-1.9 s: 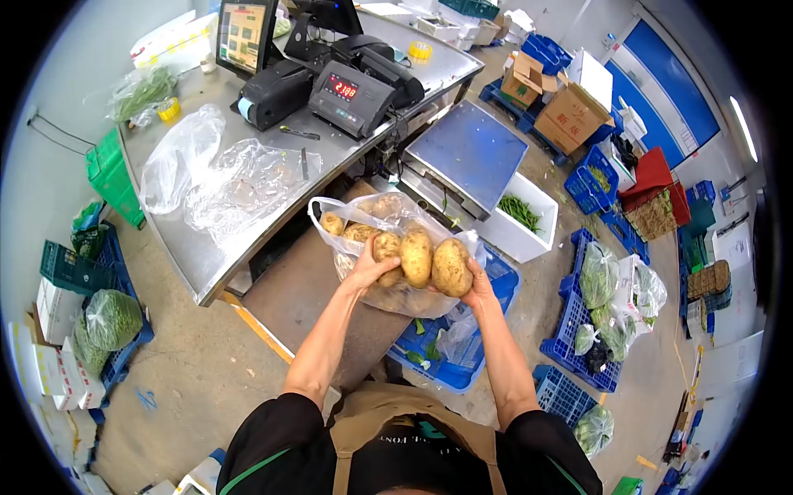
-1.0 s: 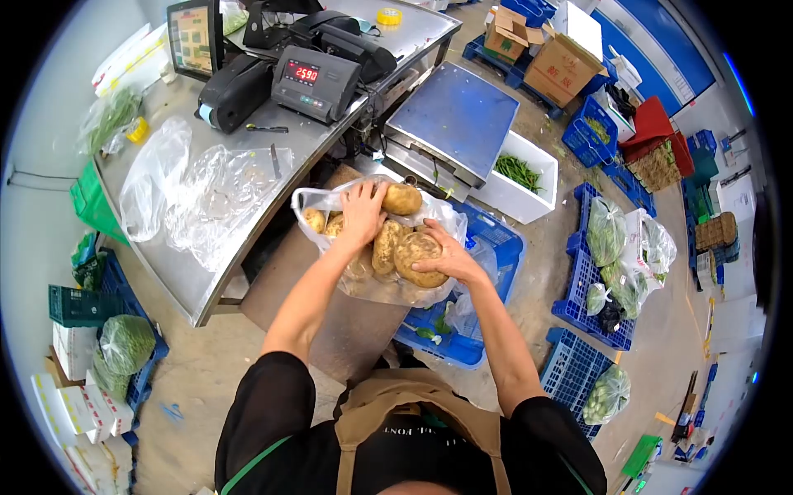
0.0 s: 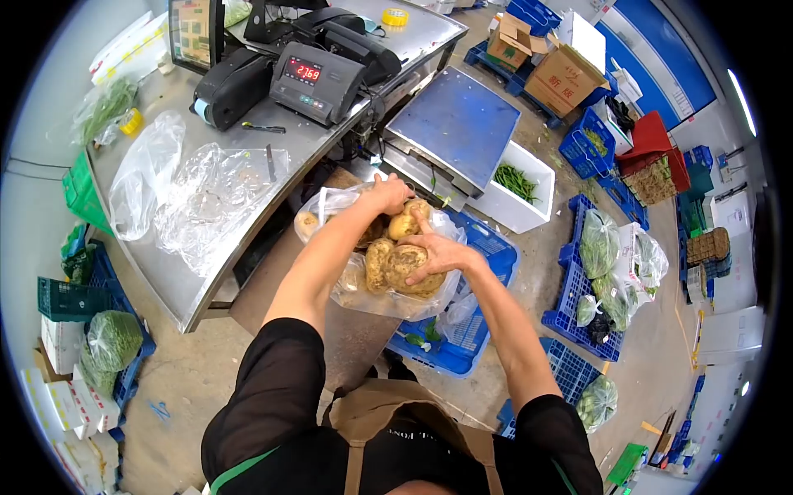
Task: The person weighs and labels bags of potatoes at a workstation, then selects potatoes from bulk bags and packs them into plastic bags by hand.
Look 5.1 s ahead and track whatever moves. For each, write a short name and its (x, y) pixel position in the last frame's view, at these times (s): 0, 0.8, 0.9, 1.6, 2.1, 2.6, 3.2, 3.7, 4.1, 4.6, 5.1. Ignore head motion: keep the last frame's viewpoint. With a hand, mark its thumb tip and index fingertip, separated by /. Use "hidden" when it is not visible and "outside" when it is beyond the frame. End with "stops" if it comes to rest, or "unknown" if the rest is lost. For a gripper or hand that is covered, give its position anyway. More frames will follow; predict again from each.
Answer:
clear plastic bag of potatoes: (382, 254) (380, 250) (382, 243) (381, 254) (391, 257) (386, 281) (410, 291) (399, 292) (407, 291) (426, 290) (429, 307)
handful of large potatoes: (411, 269) (414, 264) (415, 262) (430, 234) (451, 245) (444, 265) (460, 273) (463, 269) (465, 266) (465, 266) hidden
left hand: (401, 207)/(408, 200) (390, 185)/(392, 180) (402, 156)/(399, 154) (382, 299)/(382, 251) (382, 263)/(362, 232) (313, 243)/(293, 216) (356, 184)/(362, 197) (367, 228)/(362, 242) (391, 247)/(379, 241) (340, 222)/(349, 225) (421, 237)/(432, 239)
right hand: (413, 284)/(402, 242) (414, 280)/(405, 240) (414, 277)/(406, 235) (435, 220)/(444, 217) (478, 289)/(484, 273) (497, 330)/(496, 327) (504, 329)/(508, 329) (472, 315)/(479, 304) (479, 307)/(482, 283) (525, 338)/(545, 314) (470, 294)/(462, 312)

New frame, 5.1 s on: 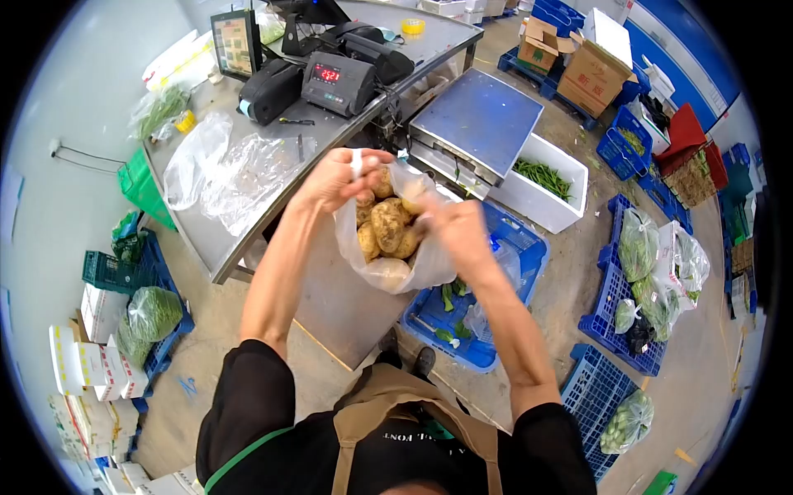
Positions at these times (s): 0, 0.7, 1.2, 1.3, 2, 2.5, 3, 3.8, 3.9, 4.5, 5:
clear plastic bag of potatoes: (394, 229) (383, 221) (388, 223) (388, 223) (376, 227) (388, 227) (398, 228) (384, 222) stops
left hand: (374, 158)/(388, 163) (374, 172)/(379, 177) (368, 156)/(362, 160) (372, 165)/(368, 166) (368, 180)/(382, 177) (376, 164)/(378, 160) (382, 173)/(378, 163) (252, 360)/(255, 358) (234, 356)/(236, 354) (176, 292)/(181, 289) (145, 237)/(148, 236)
right hand: (422, 208)/(423, 233) (427, 169)/(410, 186) (416, 215)/(422, 226) (401, 235)/(405, 241) (374, 191)/(382, 164) (384, 229)/(396, 234) (411, 272)/(413, 254) (288, 313)/(300, 315) (259, 296)/(270, 300) (248, 212)/(264, 198) (256, 191)/(278, 192)

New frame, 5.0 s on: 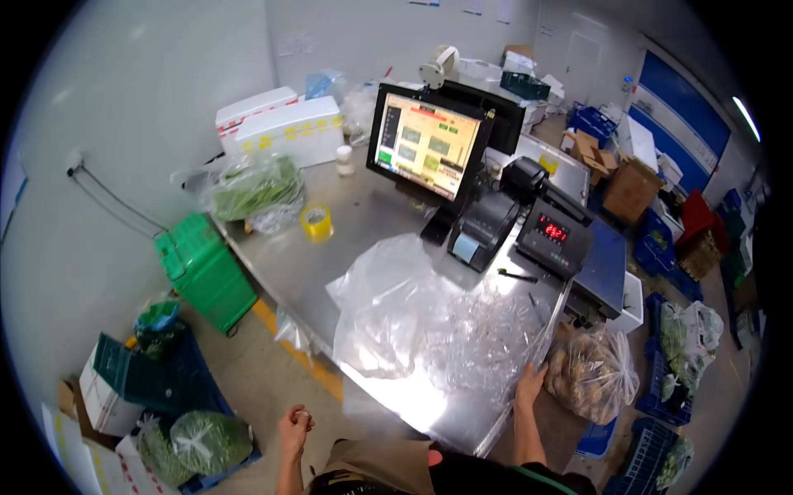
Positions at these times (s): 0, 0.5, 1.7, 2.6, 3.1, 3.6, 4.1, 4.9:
left hand: (305, 412)/(304, 407) (345, 239)/(346, 236) (374, 208)/(374, 204) (375, 212)/(378, 209) (377, 210)/(379, 207) (378, 216)/(379, 211) (379, 215)/(380, 212) (377, 208)/(377, 206)
right hand: (530, 365)/(546, 362) (502, 295)/(525, 292) (385, 148)/(392, 135) (354, 206)/(359, 193) (352, 212)/(359, 199) (353, 212)/(361, 201) (352, 213)/(361, 201) (378, 201)/(387, 190)

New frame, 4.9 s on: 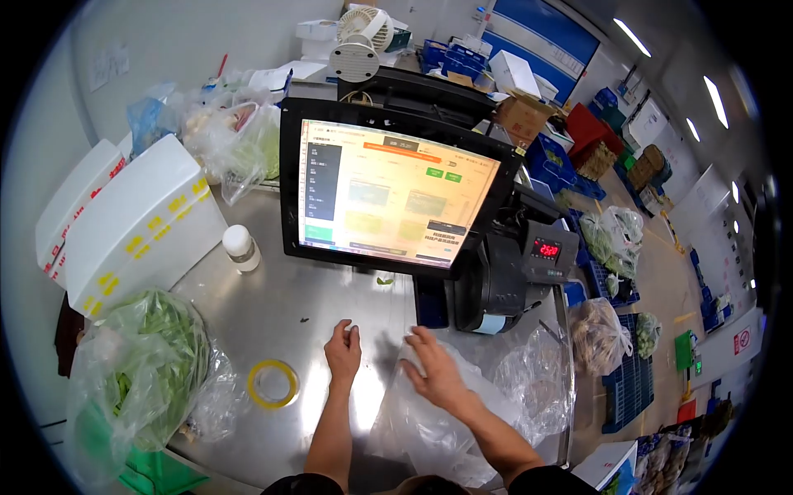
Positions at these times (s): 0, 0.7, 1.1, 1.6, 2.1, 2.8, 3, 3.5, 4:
empty translucent plastic bag: hidden hidden hidden hidden hidden (284, 482) (283, 483) outside outside
left hand: (356, 329)/(349, 323) (367, 391)/(361, 381) (445, 465)/(432, 454) (444, 468)/(418, 460) outside (313, 492)/(298, 481) (315, 484)/(308, 470) outside/(291, 491) outside
right hand: (405, 363)/(408, 339) (566, 410)/(568, 412) (576, 413)/(575, 421) (590, 430)/(593, 422) outside outside outside outside outside

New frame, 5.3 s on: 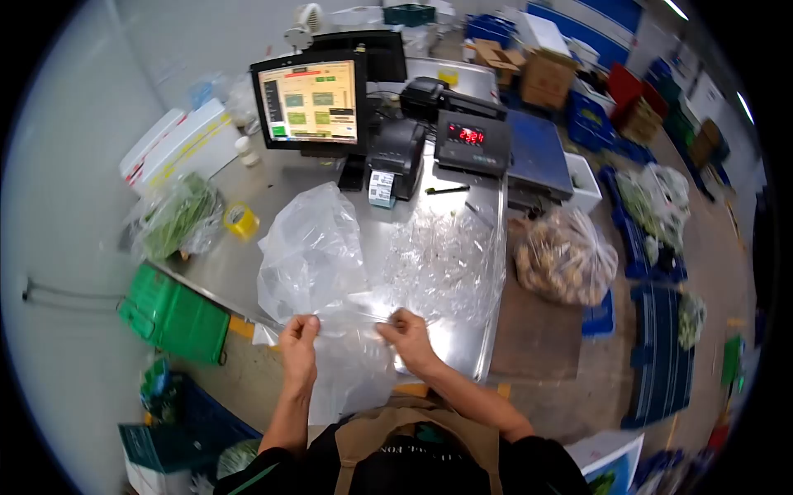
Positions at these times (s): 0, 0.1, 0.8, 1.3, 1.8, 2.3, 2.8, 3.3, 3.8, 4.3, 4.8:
empty translucent plastic bag: (347, 365) (368, 345) (371, 295) (355, 276) (358, 262) (367, 254) (374, 255) (359, 266) (356, 276) (365, 282) (369, 286)
white printed sticker label: (383, 179) (383, 179) (383, 179) (383, 179) (383, 179) (373, 177) (374, 177) (402, 168) (437, 210) (464, 225) (626, 248)
left hand: (314, 320)/(317, 324) (301, 304)/(306, 307) (376, 240)/(366, 216) (376, 196)/(372, 189) (371, 190)/(371, 187) (374, 184)/(375, 175) (377, 186)/(377, 180) (371, 202)/(372, 196) (370, 202)/(369, 198) (367, 207)/(365, 203) (383, 208)/(378, 194)
right hand: (377, 327)/(385, 329) (421, 315)/(427, 316) (473, 257)/(473, 255) (420, 184)/(420, 179) (394, 165)/(394, 160) (377, 177)/(378, 172) (379, 174)/(381, 171) (407, 156)/(407, 159) (438, 196)/(437, 200) (468, 215)/(467, 216) (634, 246)/(633, 249)

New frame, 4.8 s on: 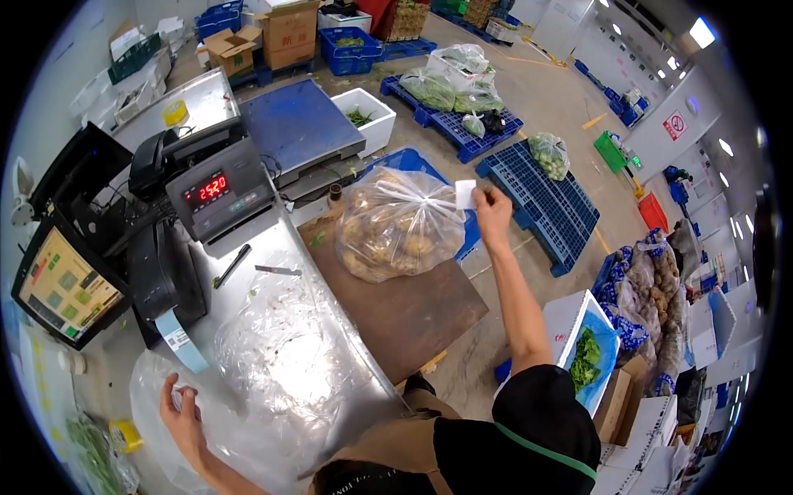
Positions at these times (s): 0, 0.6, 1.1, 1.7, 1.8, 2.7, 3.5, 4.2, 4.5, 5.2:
clear plastic bag of potatoes: (399, 225) (399, 225) (399, 225) (399, 225) (399, 225) (407, 215) (407, 221) (405, 225) (401, 231) (426, 203)
empty translucent plastic bag: (254, 458) (445, 385) (472, 347) (457, 259) (469, 246) (484, 209) (484, 194) (487, 209) (490, 207) (530, 185)
white printed sticker label: (466, 194) hidden hidden (421, 198) (421, 198) (421, 198) (433, 194) (440, 190) (424, 204) (470, 166)
left hand: (191, 393)/(175, 376) (469, 404)/(439, 390) (502, 290)/(486, 277) (446, 204)/(425, 187) (436, 192)/(413, 186) (454, 194)/(452, 193) (447, 191)/(442, 191) (433, 193)/(419, 193) (444, 187)/(429, 188) (506, 180)/(511, 176)
right hand: (477, 191)/(476, 192) (427, 189)/(429, 191) (437, 190)/(435, 195) (481, 203)/(477, 203) (495, 221)/(491, 221) (478, 189)/(470, 180) (459, 200)/(443, 185) (447, 182)/(445, 184) (422, 198)/(424, 197) (484, 193)/(476, 180)

